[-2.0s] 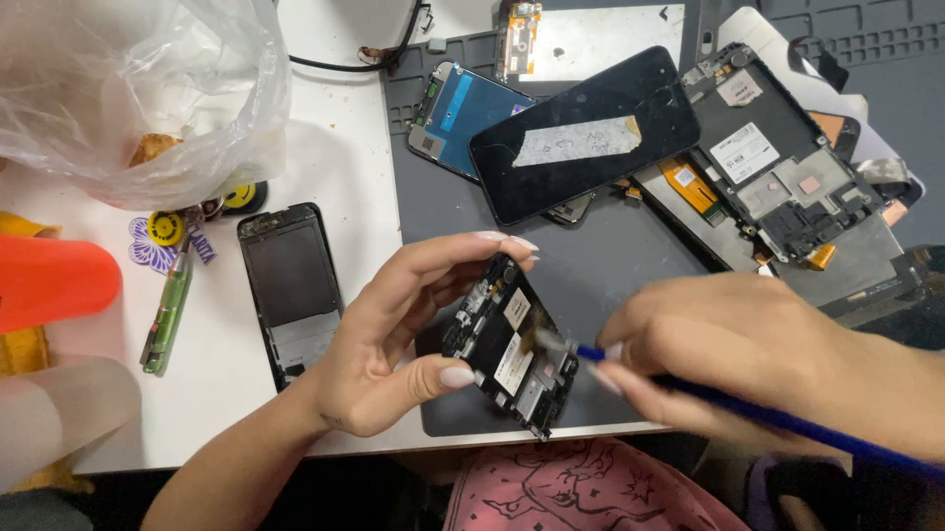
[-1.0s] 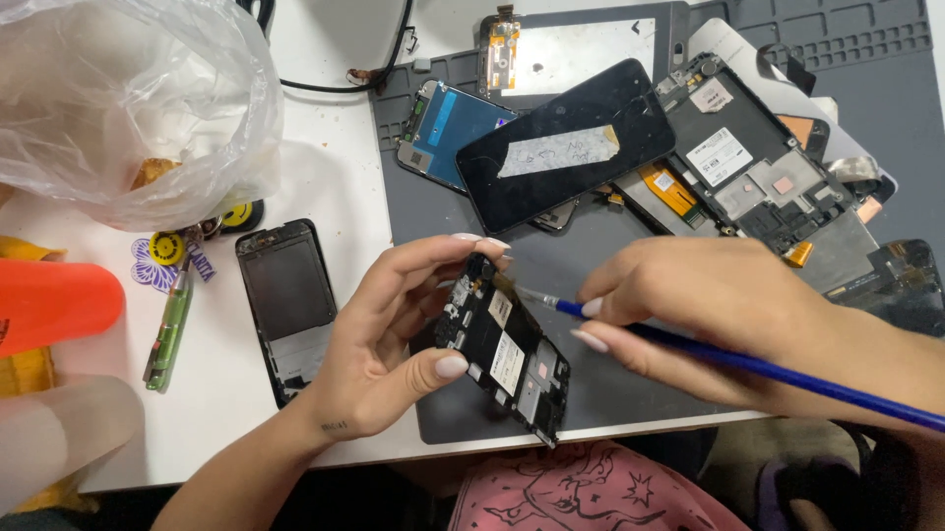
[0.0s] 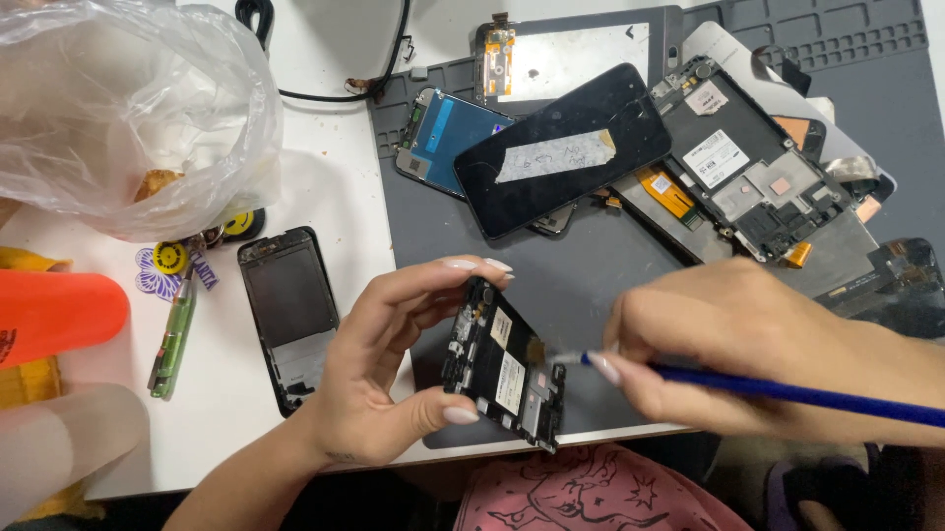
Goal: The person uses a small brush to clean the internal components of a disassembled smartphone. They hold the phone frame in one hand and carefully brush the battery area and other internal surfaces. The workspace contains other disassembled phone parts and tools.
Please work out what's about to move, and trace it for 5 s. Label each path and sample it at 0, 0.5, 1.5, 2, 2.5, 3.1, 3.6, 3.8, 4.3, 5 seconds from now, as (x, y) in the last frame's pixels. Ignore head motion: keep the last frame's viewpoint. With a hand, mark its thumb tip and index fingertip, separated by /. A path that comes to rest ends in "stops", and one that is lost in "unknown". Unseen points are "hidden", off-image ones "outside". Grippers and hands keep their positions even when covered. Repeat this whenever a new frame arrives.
small blue-handled brush: (735, 385) (728, 398) (713, 407) (721, 420) (721, 428) (700, 468) (709, 421) (699, 426) (675, 427) (722, 432)
right hand: (606, 371)/(633, 373) (600, 366)/(629, 371) (601, 377)/(609, 361) (608, 395)/(644, 381) (601, 391)/(643, 383) (584, 449)/(638, 430) (594, 388)/(618, 369) (582, 387)/(616, 368) (580, 394)/(637, 387) (598, 407)/(629, 395)

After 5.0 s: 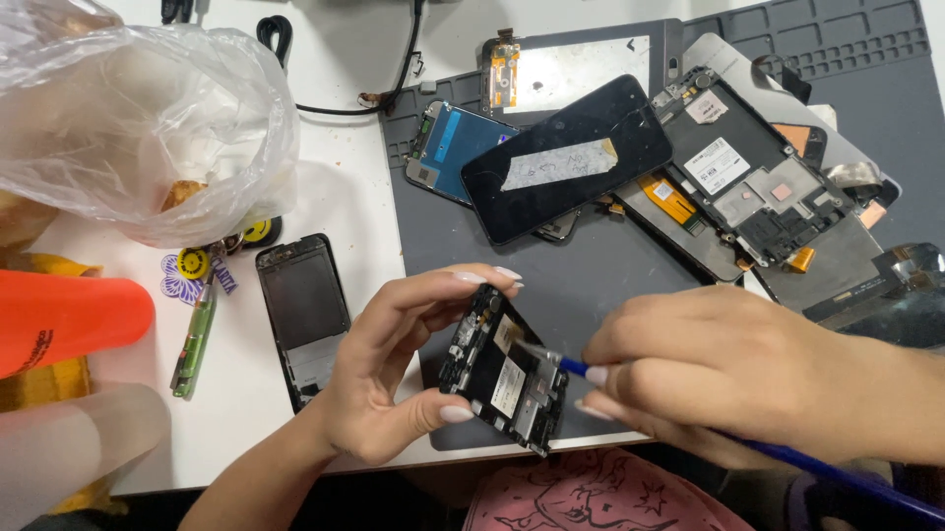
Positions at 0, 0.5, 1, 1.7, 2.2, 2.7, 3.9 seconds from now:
black phone frame with white labels: (503, 369) (502, 364) (508, 366) (507, 367) (503, 366) (496, 367) (483, 377)
small blue-handled brush: (716, 428) (660, 444) (702, 437) (695, 430) (700, 454) (680, 445) (671, 469)
left hand: (463, 405)/(469, 289) (457, 394)/(467, 285) (467, 408)/(469, 287) (465, 406)/(471, 289) (461, 401)/(472, 287) (453, 395)/(475, 292) (451, 421)/(475, 307)
right hand: (596, 404)/(627, 393) (582, 415)/(630, 407) (597, 404)/(624, 398) (635, 422)/(622, 391) (660, 430)/(600, 447) (654, 451)/(590, 431) (700, 512)/(595, 460)

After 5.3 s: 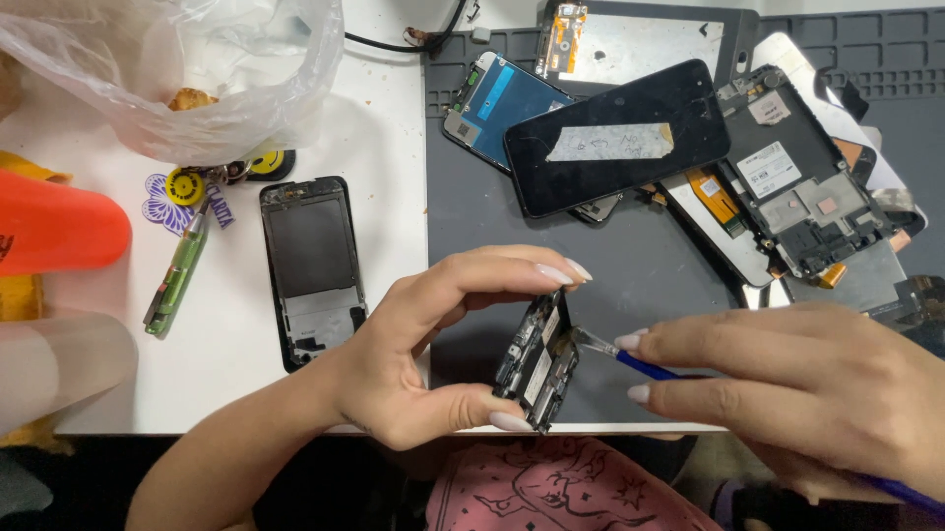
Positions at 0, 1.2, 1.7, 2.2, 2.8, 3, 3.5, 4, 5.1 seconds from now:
black phone frame with white labels: (537, 361) (565, 352) (565, 349) (567, 345) (567, 346) (568, 347) (564, 347) (561, 345) (555, 352)
small blue-handled brush: (753, 417) (790, 425) (785, 420) (780, 423) (786, 441) (756, 422) (770, 436) (780, 440) (848, 474)
left hand: (518, 415)/(551, 277) (528, 401)/(551, 275) (529, 399)/(549, 272) (529, 395)/(544, 269) (531, 399)/(543, 271) (533, 400)/(545, 271) (531, 399)/(547, 272) (528, 392)/(544, 265) (522, 375)/(534, 248)
right hand: (723, 420)/(645, 401) (753, 413)/(663, 388) (716, 410)/(655, 372) (730, 413)/(657, 367) (742, 441)/(660, 398) (706, 408)/(646, 372) (718, 419)/(648, 391) (719, 437)/(656, 403) (735, 470)/(645, 466)

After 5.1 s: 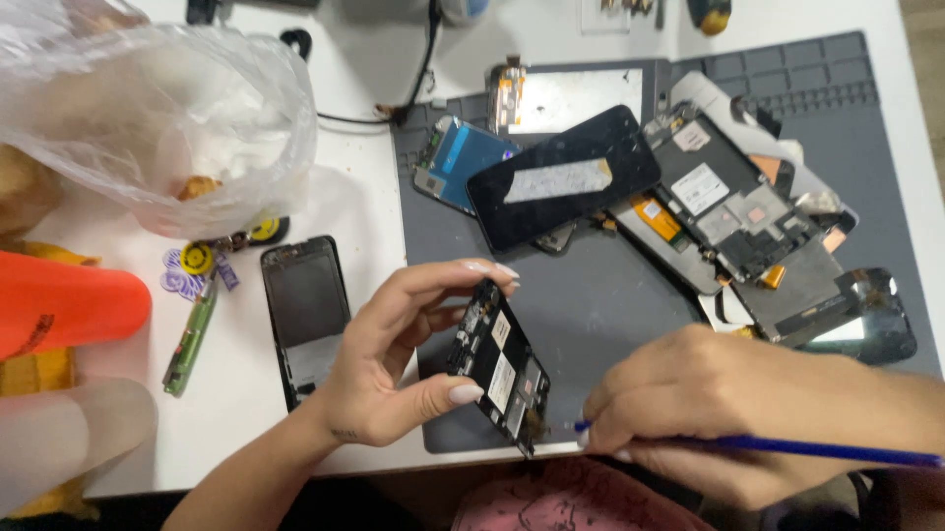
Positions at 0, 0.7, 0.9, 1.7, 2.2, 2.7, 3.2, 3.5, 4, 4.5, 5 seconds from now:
black phone frame with white labels: (501, 366) (445, 335) (449, 344) (471, 325) (477, 323) (486, 322) (487, 334) (489, 326) (493, 324) (489, 325) (483, 325)
small blue-handled brush: (738, 442) (713, 420) (696, 422) (671, 443) (691, 380) (719, 396) (728, 414) (743, 368) (742, 399) (710, 432) (691, 451)
left hand: (472, 387)/(476, 280) (420, 376)/(419, 239) (425, 400)/(437, 239) (445, 393)/(460, 239) (444, 393)/(464, 245) (451, 394)/(469, 250) (461, 408)/(477, 261) (458, 398)/(470, 252) (458, 395)/(475, 253) (460, 400)/(465, 239) (469, 411)/(477, 252)
right hand: (640, 448)/(587, 459) (615, 407)/(598, 380) (595, 395)/(605, 392) (583, 432)/(582, 425) (603, 354)/(621, 349) (627, 369)/(643, 376) (640, 398)/(647, 399) (645, 342)/(675, 344) (637, 364)/(655, 371) (613, 404)/(614, 416) (613, 435)/(623, 434)

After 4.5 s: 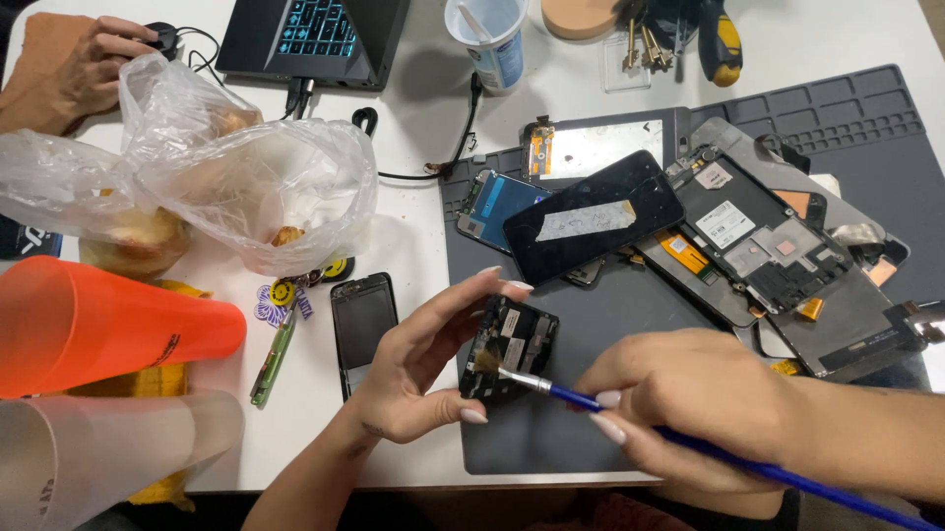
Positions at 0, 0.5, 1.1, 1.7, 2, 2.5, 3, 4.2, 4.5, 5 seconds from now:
black phone frame with white labels: (509, 348) (506, 349) (508, 343) (506, 366) (507, 371) (509, 378) (493, 367) (500, 361) (503, 368) (491, 363)
small blue-handled brush: (701, 447) (687, 466) (681, 463) (687, 443) (696, 433) (683, 449) (660, 458) (678, 460) (680, 422) (673, 431)
left hand: (482, 411)/(491, 276) (492, 424)/(501, 287) (504, 415)/(513, 290) (480, 415)/(529, 300) (483, 412)/(536, 302) (484, 412)/(540, 318) (462, 398)/(526, 302) (471, 393)/(530, 313) (464, 392)/(537, 322) (458, 393)/(530, 327)
right hand: (610, 417)/(617, 431) (614, 448)/(627, 449) (604, 447)/(626, 443) (616, 432)/(625, 434) (617, 426)/(615, 429) (622, 430)/(640, 422) (592, 458)/(604, 446) (588, 436)/(601, 438) (626, 416)/(635, 409) (595, 420)/(614, 422)

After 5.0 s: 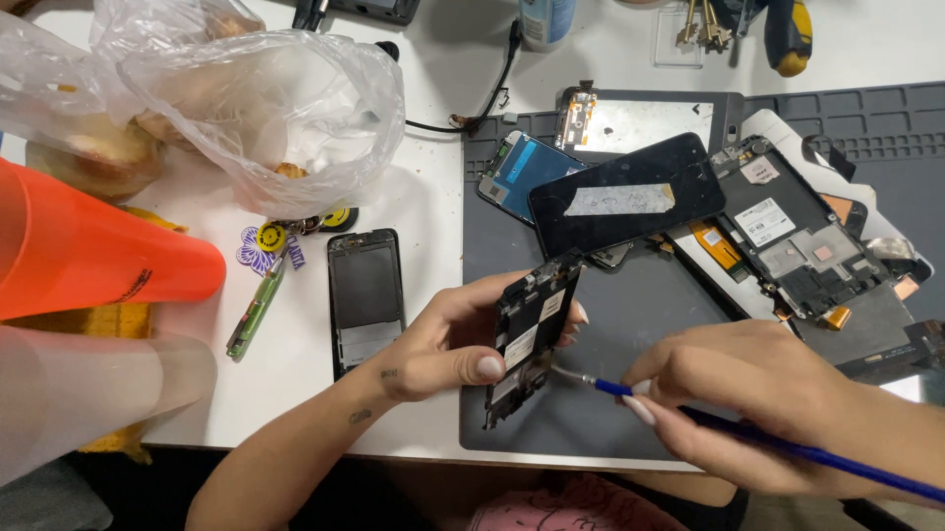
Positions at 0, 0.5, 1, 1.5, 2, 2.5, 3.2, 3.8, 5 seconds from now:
black phone frame with white labels: (530, 338) (531, 328) (528, 332) (521, 326) (526, 322) (517, 316) (509, 316) stops
small blue-handled brush: (738, 429) (736, 434) (725, 429) (718, 450) (700, 432) (702, 451) (681, 456) (675, 464) (689, 450)
left hand: (501, 368)/(569, 303) (502, 359)/(560, 280) (498, 367)/(561, 290) (489, 363)/(552, 283) (506, 371)/(543, 256) (489, 356)/(533, 253) (476, 346)/(538, 272) (479, 344)/(542, 277) (472, 342)/(534, 272)
right hand: (650, 410)/(664, 413) (635, 392)/(665, 395) (659, 402)/(671, 412) (635, 428)/(643, 429) (628, 404)/(651, 406) (621, 421)/(650, 426) (620, 439)/(633, 436) (615, 450)/(632, 453) (623, 435)/(649, 433)

